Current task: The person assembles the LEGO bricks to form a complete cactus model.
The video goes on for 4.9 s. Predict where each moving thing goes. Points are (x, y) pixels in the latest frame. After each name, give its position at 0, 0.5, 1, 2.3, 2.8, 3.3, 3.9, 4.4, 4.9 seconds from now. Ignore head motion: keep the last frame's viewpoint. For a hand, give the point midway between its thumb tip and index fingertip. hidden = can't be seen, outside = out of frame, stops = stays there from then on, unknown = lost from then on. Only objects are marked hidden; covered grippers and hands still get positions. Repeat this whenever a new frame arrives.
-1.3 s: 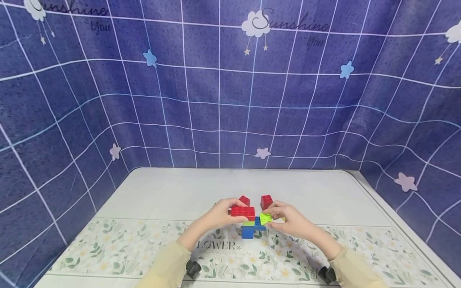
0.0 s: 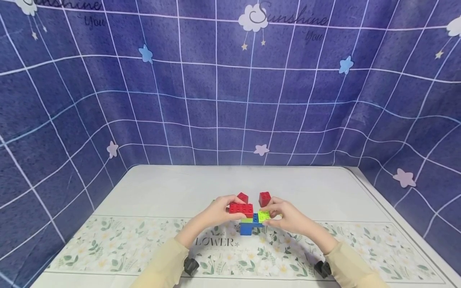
right hand: (257, 217) (257, 218) (258, 214) (274, 205) (276, 205) (278, 206) (276, 211) stops

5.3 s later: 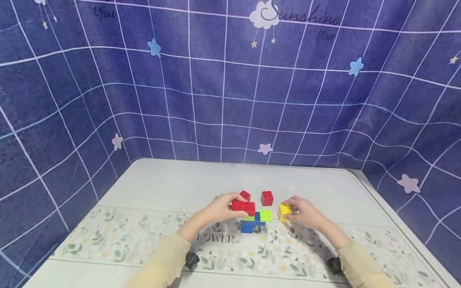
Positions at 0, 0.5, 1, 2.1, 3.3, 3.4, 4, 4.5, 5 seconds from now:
yellow cube brick: (285, 212) (284, 212) (283, 212) (280, 205) (274, 209) stops
right hand: (278, 211) (277, 211) (277, 210) (274, 204) (267, 208) stops

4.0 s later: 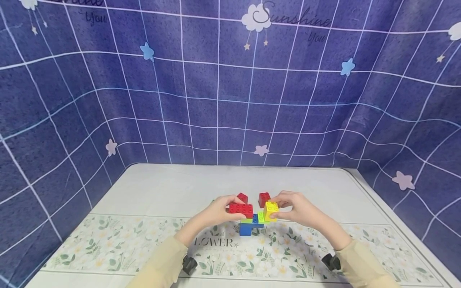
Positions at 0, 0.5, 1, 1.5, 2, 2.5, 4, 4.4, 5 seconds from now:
right hand: (264, 211) (263, 212) (263, 211) (263, 211) (268, 205) (270, 197) (259, 195) (260, 196) (262, 200)

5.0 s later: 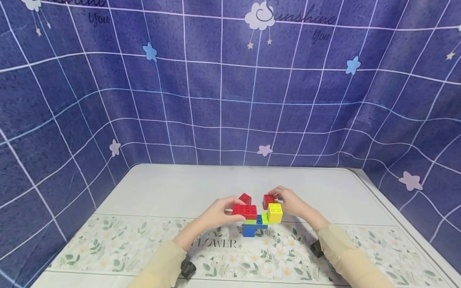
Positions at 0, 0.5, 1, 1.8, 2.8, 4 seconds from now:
red cube brick: (269, 201) (269, 202) (270, 201) (270, 196) (266, 190) (254, 199)
right hand: (266, 201) (267, 203) (267, 202) (265, 195) (261, 189) (250, 198)

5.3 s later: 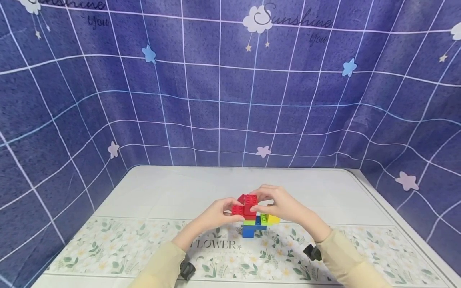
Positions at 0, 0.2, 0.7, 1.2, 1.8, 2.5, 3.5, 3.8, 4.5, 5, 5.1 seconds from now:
right hand: (245, 203) (244, 204) (245, 204) (244, 205) (245, 205) (245, 193) (246, 187) (245, 189) (243, 196) stops

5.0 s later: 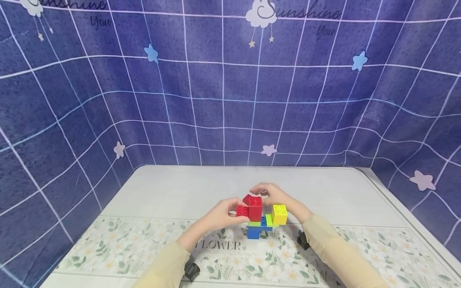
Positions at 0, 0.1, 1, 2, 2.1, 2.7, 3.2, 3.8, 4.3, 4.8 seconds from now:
red cube brick: (247, 199) (247, 199) (249, 200) (254, 198) (255, 196) (257, 193) (259, 189) stops
right hand: (249, 197) (248, 197) (248, 201) (250, 203) (251, 201) (253, 192) (254, 188) stops

